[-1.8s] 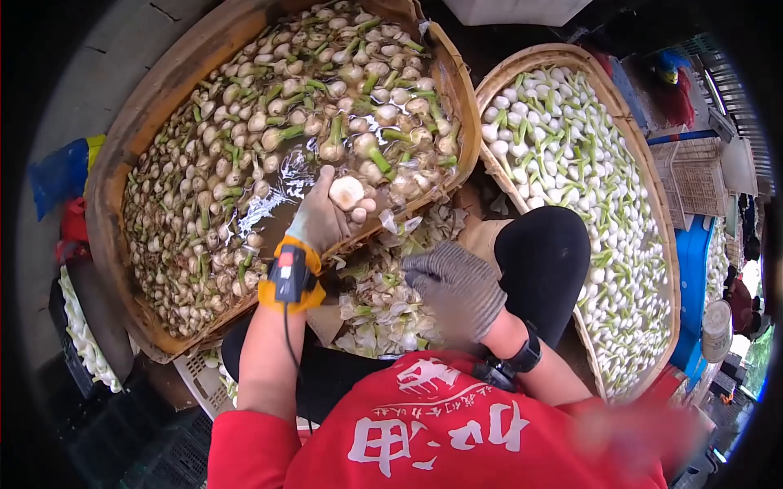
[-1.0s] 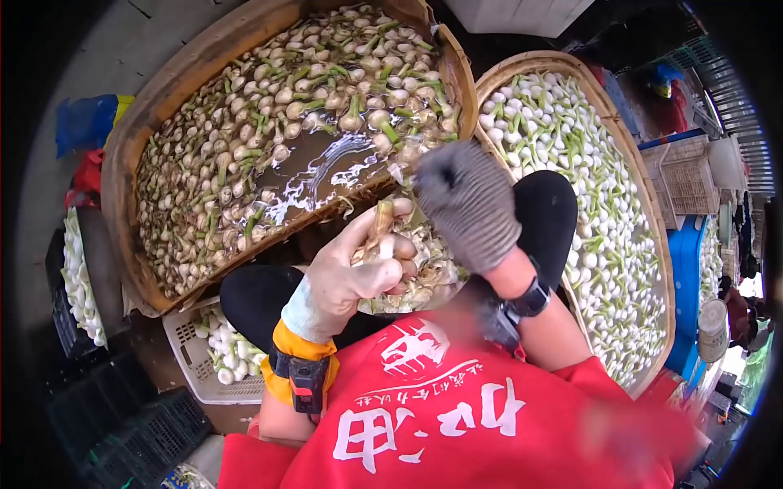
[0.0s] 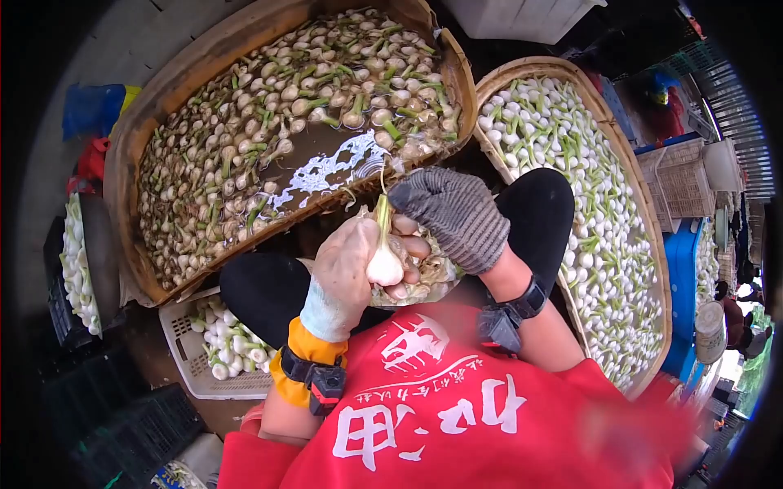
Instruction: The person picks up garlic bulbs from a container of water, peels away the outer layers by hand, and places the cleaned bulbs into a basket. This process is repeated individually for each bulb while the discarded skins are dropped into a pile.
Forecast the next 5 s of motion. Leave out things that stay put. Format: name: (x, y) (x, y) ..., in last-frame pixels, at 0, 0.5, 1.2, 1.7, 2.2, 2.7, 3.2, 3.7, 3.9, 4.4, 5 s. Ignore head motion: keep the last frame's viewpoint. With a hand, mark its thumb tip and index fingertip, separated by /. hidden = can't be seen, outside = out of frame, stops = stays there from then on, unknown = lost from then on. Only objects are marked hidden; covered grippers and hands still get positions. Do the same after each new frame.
garlic bulb with pale green stalk: (384, 263) (382, 257) (381, 257) (357, 199) (358, 211) (409, 226) hidden hidden hidden hidden hidden
garlic bulb with green stalk: hidden hidden hidden hidden hidden hidden hidden hidden hidden (367, 137) (370, 218)
left hand: (363, 216)/(404, 228) (360, 215)/(380, 220) (371, 212)/(378, 219) (333, 179)/(358, 183) (323, 184)/(344, 184) (273, 178)/(296, 189) (350, 173)/(357, 171) (398, 147)/(381, 141) (401, 149)/(396, 158) (347, 112)/(378, 126) (343, 184)/(380, 195)
right hand: (400, 204)/(393, 194) (400, 207)/(401, 218) (389, 217)/(389, 207) (372, 211)/(392, 191) (378, 271)/(383, 222) (419, 243)/(397, 182) (427, 197)/(420, 209) (429, 204)/(428, 190) (419, 190)/(418, 177) (421, 158)/(422, 152) (390, 198)/(398, 191)

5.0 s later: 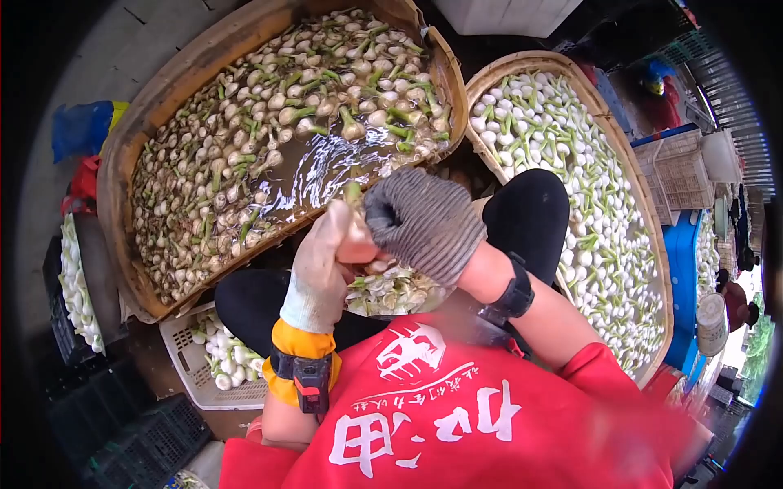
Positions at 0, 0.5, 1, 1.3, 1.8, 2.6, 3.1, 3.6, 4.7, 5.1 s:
garlic bulb with green stalk: (356, 240) (345, 264) (358, 292) (389, 292) (433, 238) hidden hidden hidden hidden hidden
garlic bulb with thick green stalk: (352, 130) (352, 130) (352, 130) (352, 130) (352, 130) (352, 130) (346, 135) (340, 182) (349, 300) (383, 280)
left hand: (326, 207)/(366, 212) (314, 239)/(355, 232) (335, 263)/(363, 249) (366, 269)/(378, 263) (349, 265)/(340, 239) (199, 219)/(205, 219) (355, 127)/(345, 133) (306, 164)/(351, 178) (341, 276)/(365, 255) (365, 266)/(374, 258)
right hand: (374, 218)/(383, 210) (371, 262)/(372, 250) (401, 216)/(410, 204) (365, 251)/(401, 236) (459, 218)/(456, 214) (390, 268)/(403, 249) (410, 234)/(415, 221) (362, 186)/(358, 170) (386, 214)/(392, 213) (347, 253)/(380, 228)

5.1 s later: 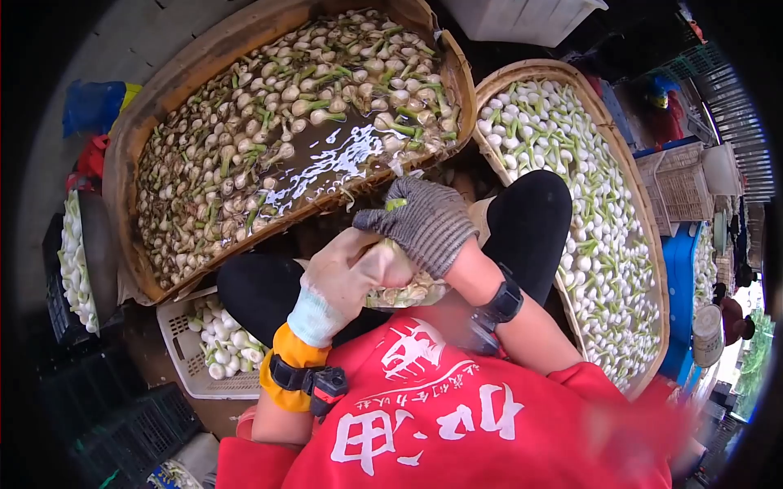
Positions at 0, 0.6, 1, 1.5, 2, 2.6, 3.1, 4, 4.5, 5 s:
garlic bulb with thick green stalk: (391, 260) (399, 259) (404, 197) (433, 172) (423, 159) (587, 130) hidden hidden hidden hidden
small garlic bulb with thin stalk: hidden hidden hidden (358, 128) (358, 128) (358, 128) (356, 132) (364, 219) (381, 222) (388, 240)
left hand: (375, 245)/(383, 240) (352, 234)/(361, 227) (356, 173)/(372, 164) (391, 151)/(399, 157) (405, 129)/(411, 137) (353, 160)/(363, 149) (347, 113)/(363, 127) (339, 190)/(383, 210) (357, 199)/(391, 202) (363, 206)/(380, 211)
right hand: (358, 233)/(390, 214) (382, 230)/(385, 200) (392, 165)/(391, 161) (423, 158)/(420, 145) (432, 142)/(430, 137) (604, 143)/(565, 114) (421, 145)/(419, 146) (473, 103)/(473, 104) (392, 235)/(397, 214) (395, 235)/(387, 222)

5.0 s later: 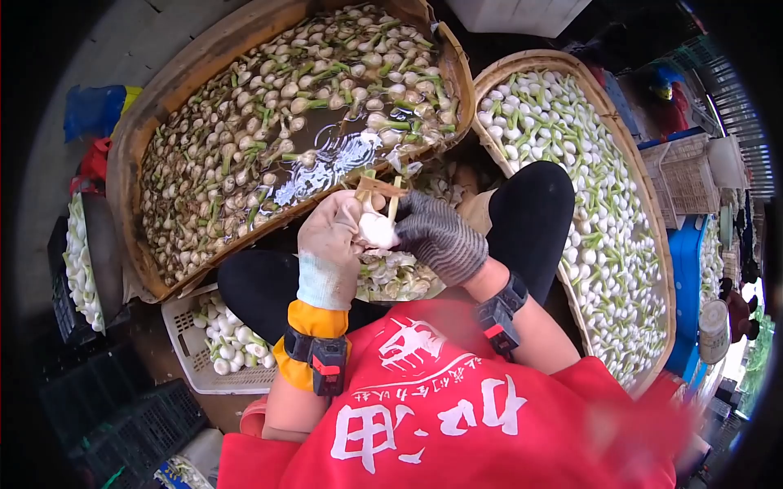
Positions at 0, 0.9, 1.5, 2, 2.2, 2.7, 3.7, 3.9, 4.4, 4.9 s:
small garlic bulb with thin stalk: (382, 232) (323, 224) hidden hidden hidden hidden hidden hidden hidden hidden
garlic bulb with green stalk: (308, 158) (308, 158) (308, 158) (312, 173) (315, 182) (346, 220) (351, 232) (359, 255) (380, 261) (508, 138)
left hand: (354, 198)/(372, 203) (317, 229)/(306, 200) (205, 387)/(206, 383) (305, 179)/(312, 164) (301, 133)/(324, 134) (317, 172)/(356, 169) (324, 212)/(354, 205) (318, 225)/(367, 212) (364, 233)/(378, 228) (344, 217)/(342, 216)
right hand: (387, 227)/(381, 214) (403, 203)/(392, 203) (376, 238)/(384, 238) (402, 216)/(404, 210) (386, 186)/(385, 186) (367, 198)/(370, 190) (368, 237)/(369, 227) (438, 104)/(442, 109) (346, 226)/(385, 210) (515, 121)/(528, 109)

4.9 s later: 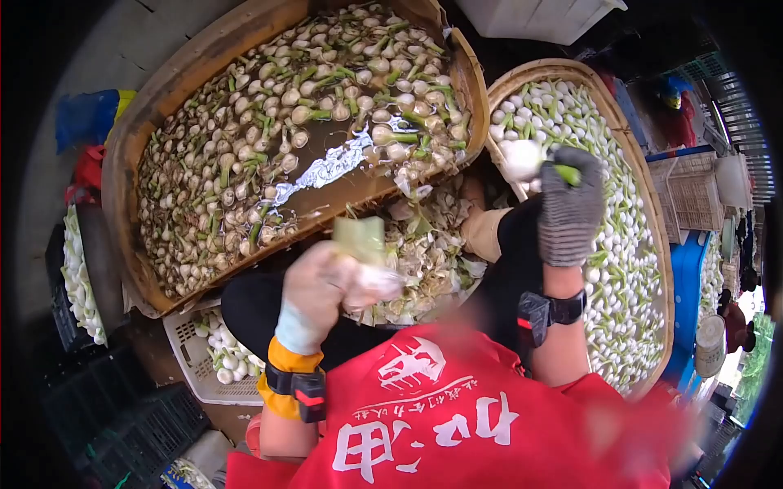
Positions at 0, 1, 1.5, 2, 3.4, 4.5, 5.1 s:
garlic bulb with long green stalk: hidden (364, 159) (373, 236) (391, 297) (415, 302) (377, 255) (178, 316)
left hand: (355, 265)/(352, 261) (355, 127)/(374, 137) (355, 205)/(383, 207) (388, 278)/(409, 242) (398, 274)/(411, 267) (394, 276)/(380, 226) (191, 317)/(178, 295)
right hand: (541, 165)/(556, 153) (435, 216)/(435, 205) (397, 235)/(404, 228) (475, 168)/(481, 169) (401, 279)/(405, 247) (420, 271)/(418, 242) (426, 264)/(430, 243)

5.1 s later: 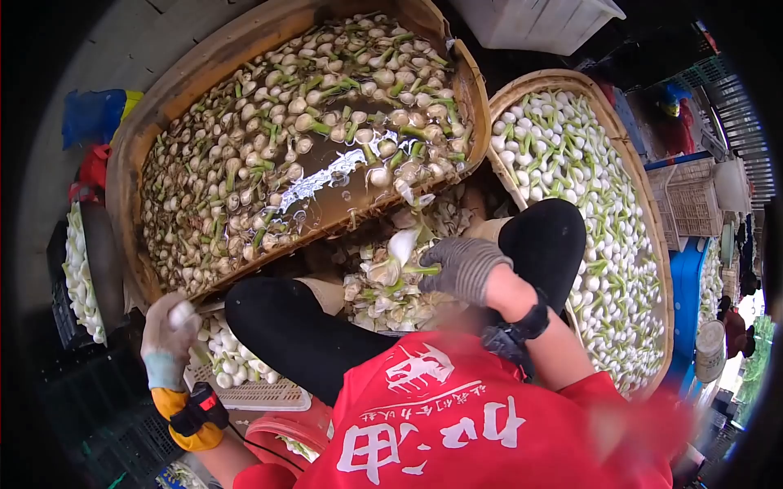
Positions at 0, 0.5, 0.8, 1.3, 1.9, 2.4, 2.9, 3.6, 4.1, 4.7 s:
garlic bulb with green stalk: (379, 176) (379, 168) (387, 156) (376, 219) (400, 307) (412, 321) (450, 252) hidden hidden hidden
garlic bulb with green stalk: hidden hidden hidden (379, 171) (379, 171) (379, 171) (379, 171) (379, 171) (382, 162) (376, 245)
left hand: (195, 317)/(183, 295) (381, 179)/(366, 171) (382, 143)/(395, 156) (336, 199)/(378, 202) (398, 294)/(417, 273) (394, 292)/(419, 292) (369, 255)/(367, 243) (283, 189)/(280, 193) (372, 140)/(396, 162) (355, 208)/(401, 225)
right hand: (428, 270)/(432, 250) (408, 268)/(409, 251) (429, 236)/(429, 228) (398, 229)/(402, 224) (459, 180)/(468, 178) (402, 285)/(416, 272) (455, 249)/(467, 238) (387, 268)/(395, 259) (428, 225)/(428, 215) (392, 249)/(397, 240)

